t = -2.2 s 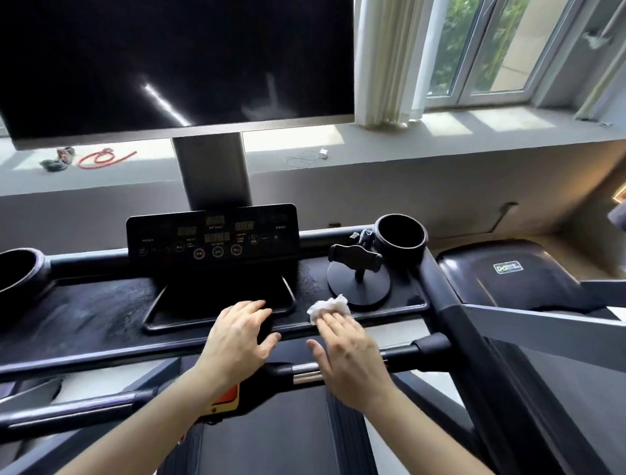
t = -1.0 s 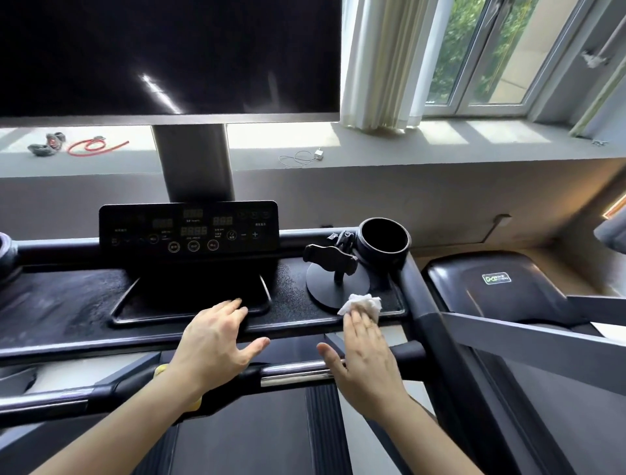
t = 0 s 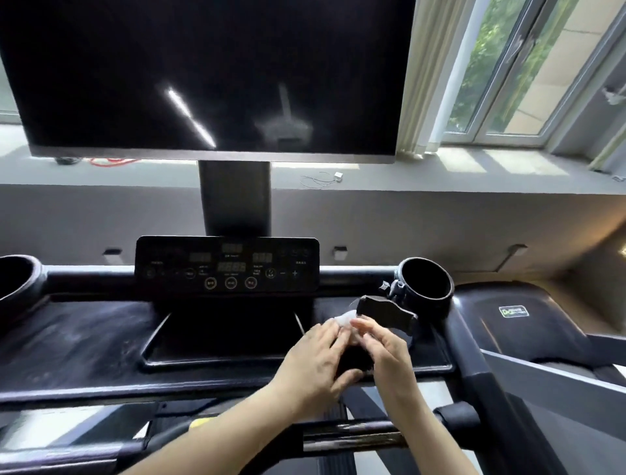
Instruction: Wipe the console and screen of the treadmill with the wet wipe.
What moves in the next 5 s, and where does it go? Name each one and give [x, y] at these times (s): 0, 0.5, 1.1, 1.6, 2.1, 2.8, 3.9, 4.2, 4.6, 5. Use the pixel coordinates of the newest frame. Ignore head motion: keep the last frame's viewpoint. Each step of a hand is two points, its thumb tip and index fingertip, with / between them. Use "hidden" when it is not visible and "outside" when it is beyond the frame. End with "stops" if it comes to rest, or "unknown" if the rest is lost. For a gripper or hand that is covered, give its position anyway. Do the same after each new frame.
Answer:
white wet wipe: [347, 322] [347, 290] [333, 297] [351, 292] [339, 304] [356, 308] [368, 339] [398, 338] [406, 304] [418, 347]
left hand: [361, 370]/[348, 329] [364, 344]/[350, 288] [343, 356]/[338, 299] [366, 339]/[361, 290] [348, 358]/[351, 305] [363, 363]/[368, 305] [351, 394]/[364, 339] [371, 386]/[373, 346] [348, 363]/[350, 334] [355, 364]/[342, 326]
right hand: [364, 341]/[345, 327] [376, 361]/[374, 348] [377, 362]/[372, 349] [381, 361]/[372, 348] [389, 364]/[374, 352] [394, 361]/[378, 348] [355, 377]/[376, 347] [403, 363]/[414, 336] [375, 337]/[395, 307] [397, 399]/[412, 361]

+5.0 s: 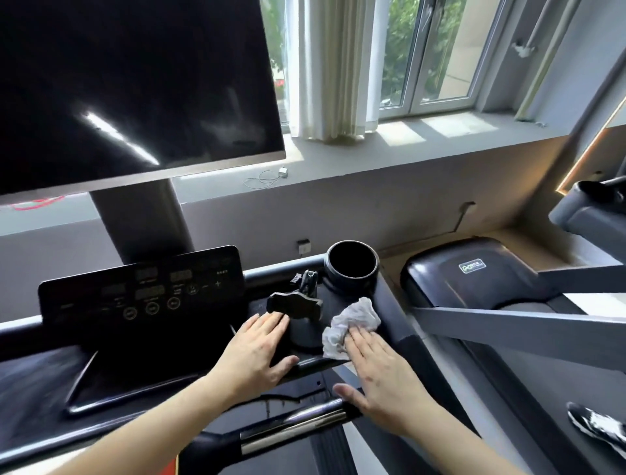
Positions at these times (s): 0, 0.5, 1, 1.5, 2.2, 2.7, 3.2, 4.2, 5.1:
white wet wipe: [350, 326] [360, 327] [341, 318] [299, 332] [300, 287] [301, 265] [310, 249] [260, 272] [246, 249]
left hand: [294, 357]/[281, 323] [299, 363]/[280, 321] [296, 368]/[283, 319] [263, 352]/[274, 331] [311, 318]/[308, 280] [308, 310]/[304, 263] [311, 274]/[312, 249] [249, 254]/[248, 252] [227, 240]/[223, 254]
right hand: [333, 380]/[349, 340] [334, 365]/[362, 333] [294, 355]/[324, 320] [254, 376]/[286, 341] [356, 336]/[336, 322] [296, 277]/[298, 269] [308, 268]/[304, 276] [286, 259]/[283, 271] [264, 238]/[264, 248]

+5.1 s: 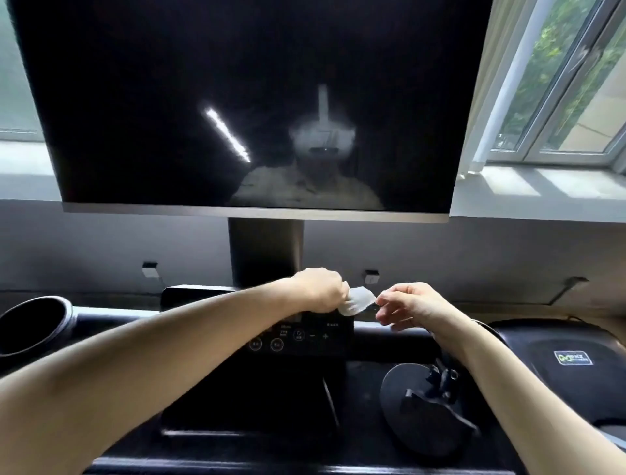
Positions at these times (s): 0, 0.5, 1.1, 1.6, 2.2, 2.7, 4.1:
white wet wipe: [356, 301] [324, 299] [256, 280] [153, 300] [199, 347] [211, 360] [321, 287]
left hand: [338, 286]/[329, 298] [319, 289]/[316, 295] [240, 291]/[241, 294] [155, 315]/[169, 333] [212, 357]/[221, 342] [205, 368]/[196, 379] [207, 336]/[199, 286]
right hand: [382, 296]/[378, 306] [333, 283]/[333, 289] [285, 291]/[287, 299] [280, 290]/[285, 296] [285, 314]/[287, 301] [200, 378]/[194, 367] [330, 274]/[322, 295]

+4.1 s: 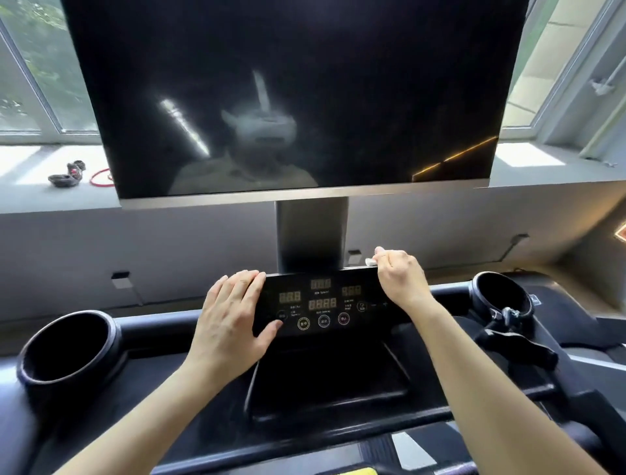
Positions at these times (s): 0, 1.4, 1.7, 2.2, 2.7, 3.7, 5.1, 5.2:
white wet wipe: [373, 261] hidden [246, 275] [255, 276] [321, 286] [299, 311] [336, 303] [352, 298]
left hand: [275, 323]/[258, 276] [229, 321]/[210, 287] [230, 316]/[215, 284] [232, 317]/[229, 283] [228, 327]/[227, 283] [215, 323]/[229, 276] [293, 340]/[287, 272] [294, 341]/[287, 273]
right hand: [382, 247]/[373, 268] [210, 272]/[225, 303] [262, 275]/[249, 276] [262, 287]/[252, 284] [326, 292]/[322, 285] [303, 324]/[295, 315] [340, 319]/[335, 309] [360, 309]/[356, 304]

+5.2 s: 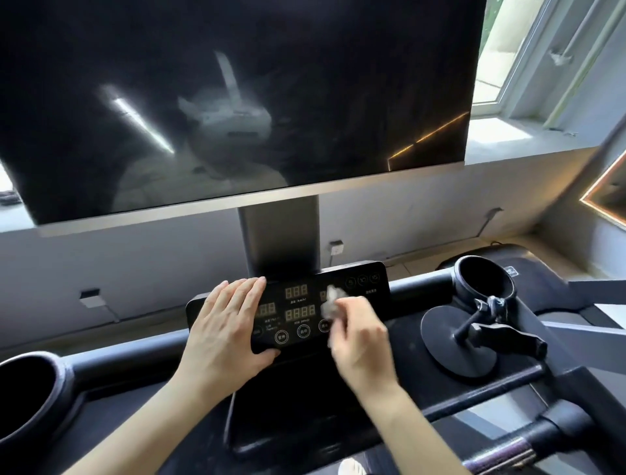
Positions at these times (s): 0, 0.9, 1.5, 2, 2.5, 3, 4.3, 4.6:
white wet wipe: [333, 303] [317, 267] [320, 270] [278, 339] [293, 269] [236, 229] [263, 214] [279, 265]
left hand: [274, 356]/[260, 283] [276, 357]/[262, 283] [257, 363]/[236, 284] [254, 361]/[236, 286] [259, 356]/[239, 286] [249, 315]/[240, 282] [255, 204]/[262, 226] [271, 258]/[247, 263]
right hand: [342, 314]/[337, 309] [325, 270]/[321, 272] [326, 275]/[321, 277] [288, 344]/[285, 351] [300, 275]/[298, 281] [247, 237]/[243, 238] [265, 209]/[273, 220] [292, 263]/[301, 261]

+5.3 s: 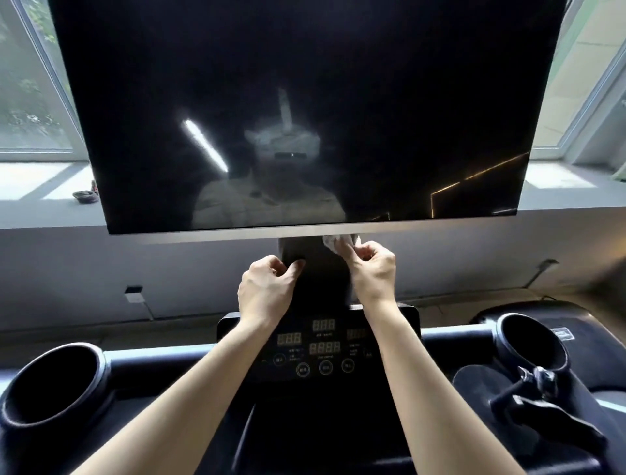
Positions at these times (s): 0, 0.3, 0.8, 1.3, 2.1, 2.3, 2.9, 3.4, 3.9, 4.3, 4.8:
white wet wipe: [338, 244] [339, 285] [361, 245] [352, 290] [315, 276] [339, 253] [305, 264] [273, 241] [179, 250] [127, 177] [103, 137]
left hand: [300, 258]/[284, 281] [301, 260]/[283, 282] [302, 260]/[282, 283] [303, 262]/[286, 283] [281, 287]/[276, 287] [291, 278]/[287, 282] [293, 267]/[292, 279] [265, 249]/[268, 252] [174, 264]/[167, 261] [96, 217]/[103, 198] [76, 221]/[107, 202]
right hand: [332, 239]/[351, 264] [338, 285]/[358, 289] [361, 234]/[360, 246] [347, 294]/[358, 293] [317, 271]/[324, 279] [347, 235]/[345, 250] [301, 273]/[302, 268] [287, 253]/[275, 230] [189, 267]/[186, 264] [135, 171]/[138, 175] [123, 153]/[116, 147]

